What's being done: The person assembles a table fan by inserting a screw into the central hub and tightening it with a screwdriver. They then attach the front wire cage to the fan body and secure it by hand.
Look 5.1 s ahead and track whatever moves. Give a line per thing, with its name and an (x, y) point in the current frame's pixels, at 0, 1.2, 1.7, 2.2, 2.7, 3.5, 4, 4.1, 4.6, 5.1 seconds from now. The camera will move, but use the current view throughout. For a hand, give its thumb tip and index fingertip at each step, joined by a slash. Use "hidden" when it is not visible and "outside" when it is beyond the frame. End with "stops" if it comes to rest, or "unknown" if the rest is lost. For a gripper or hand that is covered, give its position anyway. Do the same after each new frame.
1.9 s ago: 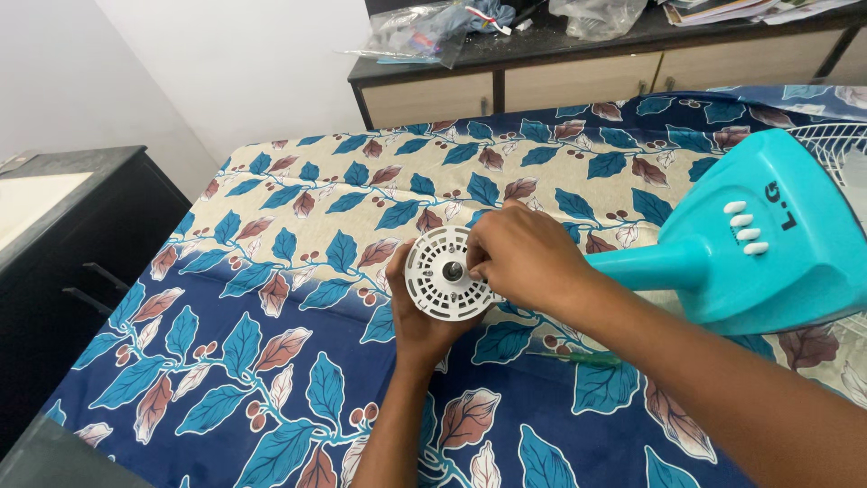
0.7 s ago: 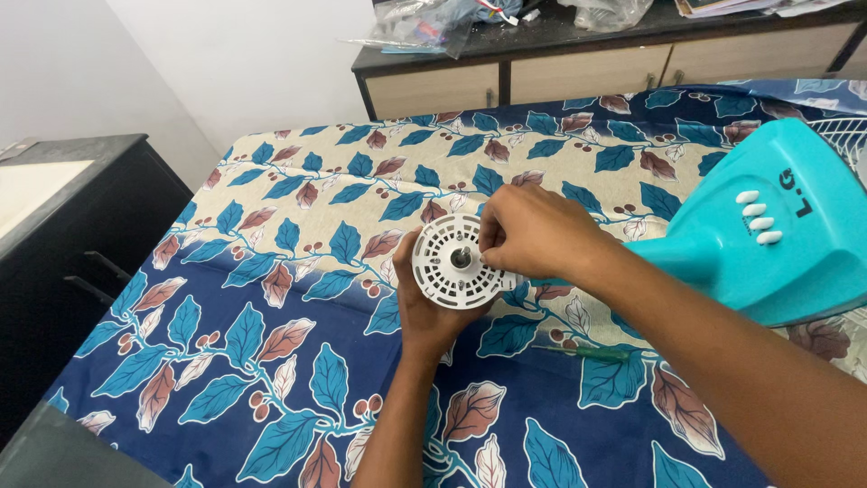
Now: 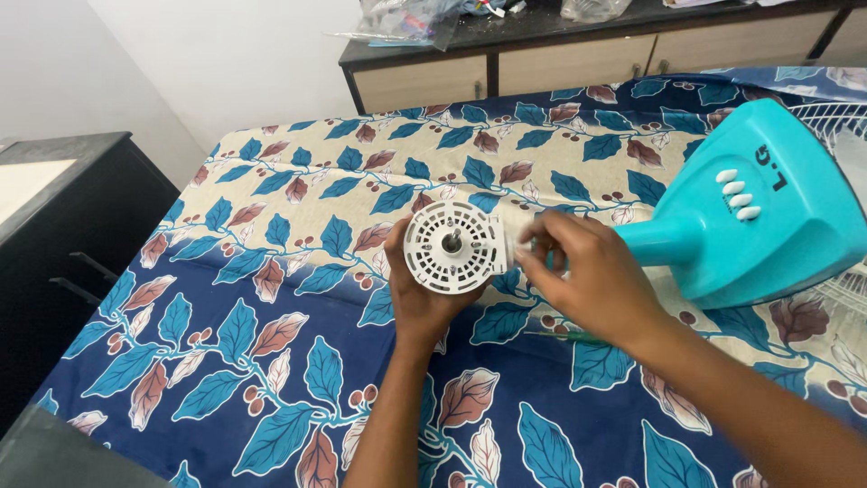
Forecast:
green screwdriver: (572, 338) (511, 232) (507, 232) (504, 232) (501, 236) (491, 238) (481, 223) (483, 220) (503, 220) (496, 231)
right hand: (520, 263)/(527, 250) (526, 239)/(517, 225) (531, 241)/(516, 224) (532, 242)/(512, 223) (526, 246)/(507, 225) (524, 241)/(506, 232) (505, 225)/(490, 194) (529, 244)/(493, 191) (490, 235)/(526, 209) (510, 228)/(505, 211)

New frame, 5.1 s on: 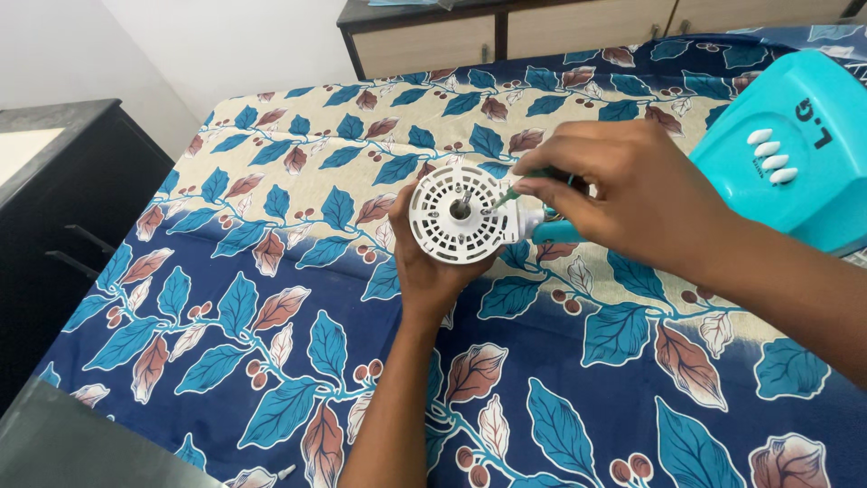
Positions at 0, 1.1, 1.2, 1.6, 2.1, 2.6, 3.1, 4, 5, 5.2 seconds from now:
green screwdriver: (513, 194) (518, 194) (518, 195) (512, 199) (495, 206) (492, 205) (496, 200) hidden (531, 210) (521, 219)
right hand: (528, 191)/(523, 173) (536, 198)/(537, 179) (534, 200)/(534, 181) (525, 209)/(534, 186) (549, 239)/(507, 196) (515, 202)/(518, 188) (508, 207)/(530, 184) (508, 196)/(521, 178) (504, 231)/(509, 204) (503, 230)/(498, 205)

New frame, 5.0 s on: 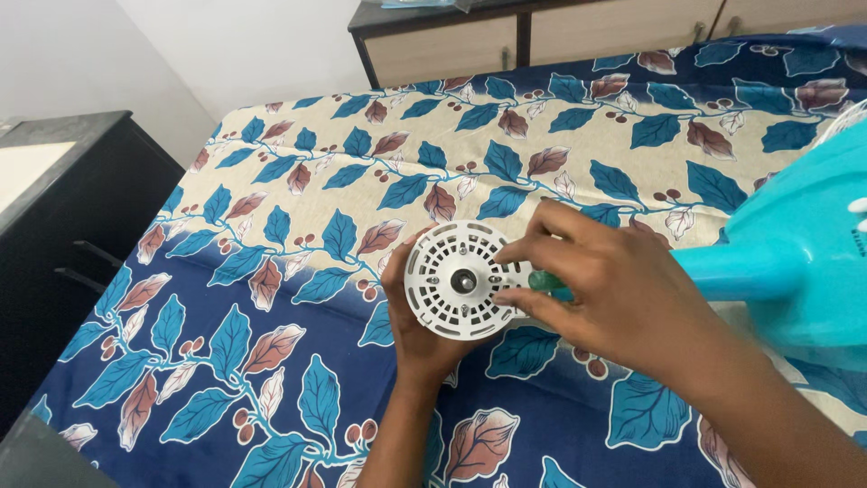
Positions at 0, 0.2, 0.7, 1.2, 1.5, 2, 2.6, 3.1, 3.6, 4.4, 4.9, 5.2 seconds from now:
green screwdriver: (540, 281) (528, 294) (510, 301) (540, 286) (526, 289) (527, 290) (533, 286) (529, 288) (530, 284) (529, 301) (520, 301) (523, 298)

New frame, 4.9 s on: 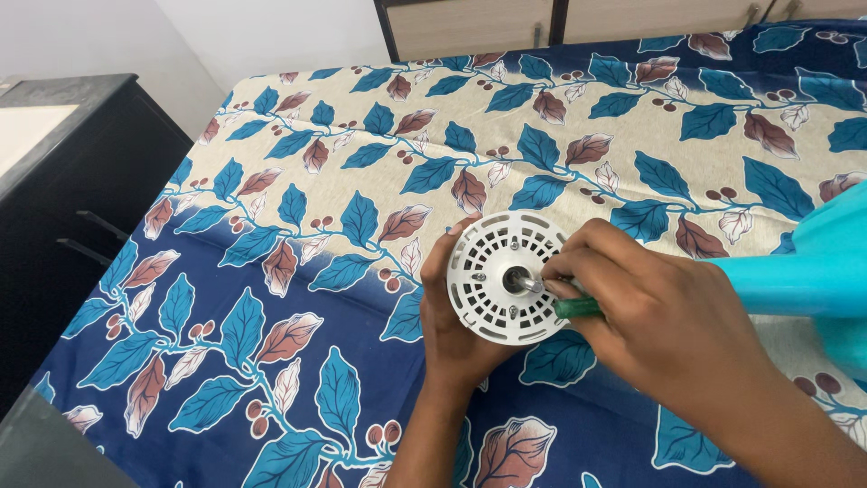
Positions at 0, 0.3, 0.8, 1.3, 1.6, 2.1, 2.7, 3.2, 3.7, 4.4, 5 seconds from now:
green screwdriver: (573, 308) (575, 303) (638, 240) (617, 245) (607, 248) (613, 262) (584, 281) (583, 296) (588, 291) (601, 282) (611, 297)
small metal screw: (545, 281) (545, 280) (547, 278) (552, 281) (552, 282) (553, 283) (555, 290) (559, 301) stops
right hand: (561, 318)/(559, 275) (564, 323)/(550, 278) (607, 259)/(587, 204) (615, 253)/(611, 195) (608, 262)/(604, 202) (590, 280)/(641, 223) (587, 287)/(592, 244) (589, 278)/(609, 244) (573, 314)/(607, 282) (587, 298)/(617, 256) (586, 313)/(626, 282)

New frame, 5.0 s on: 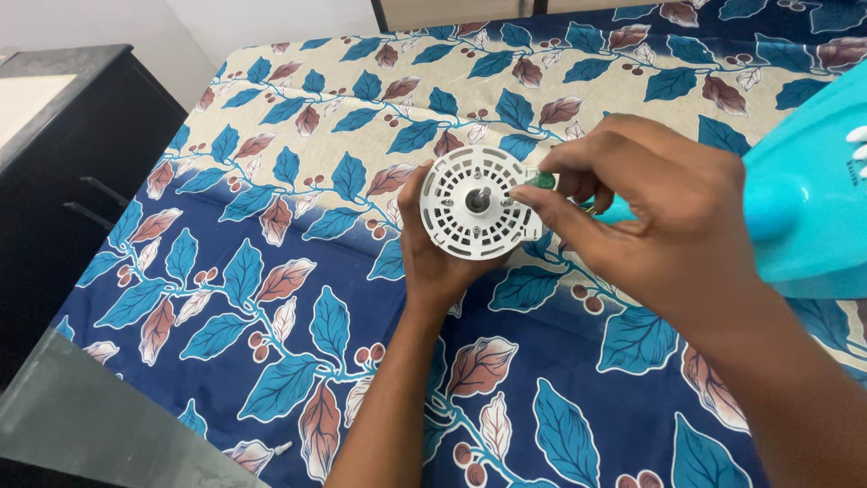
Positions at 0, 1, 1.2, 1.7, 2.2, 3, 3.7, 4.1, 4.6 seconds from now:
green screwdriver: (538, 184) (510, 207) (534, 179) (545, 165) (539, 167) (540, 170) (517, 154) (510, 194) hidden
right hand: (520, 200)/(548, 170) (514, 205)/(522, 184) (543, 192)/(542, 150) (556, 161)/(552, 120) (550, 170)/(537, 136) (550, 170)/(534, 138) (497, 176)/(525, 146) (540, 184)/(510, 163) (546, 182)/(551, 178)

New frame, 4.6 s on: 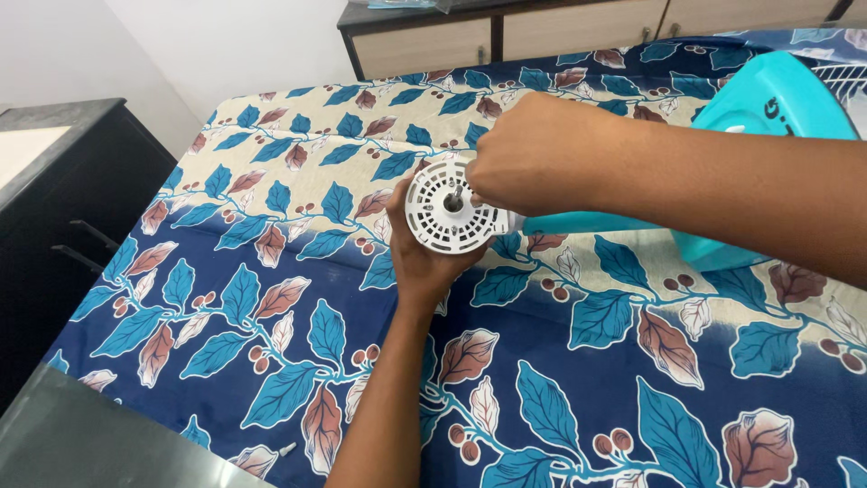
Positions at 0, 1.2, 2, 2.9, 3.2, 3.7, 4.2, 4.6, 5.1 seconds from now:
right hand: (509, 181)/(513, 178) (514, 178)/(508, 172) (530, 190)/(493, 178) (491, 195)/(507, 180) (498, 182)/(491, 174) (512, 189)/(510, 186) (526, 196)/(510, 178) (520, 195)/(508, 189) (502, 190)/(513, 180)

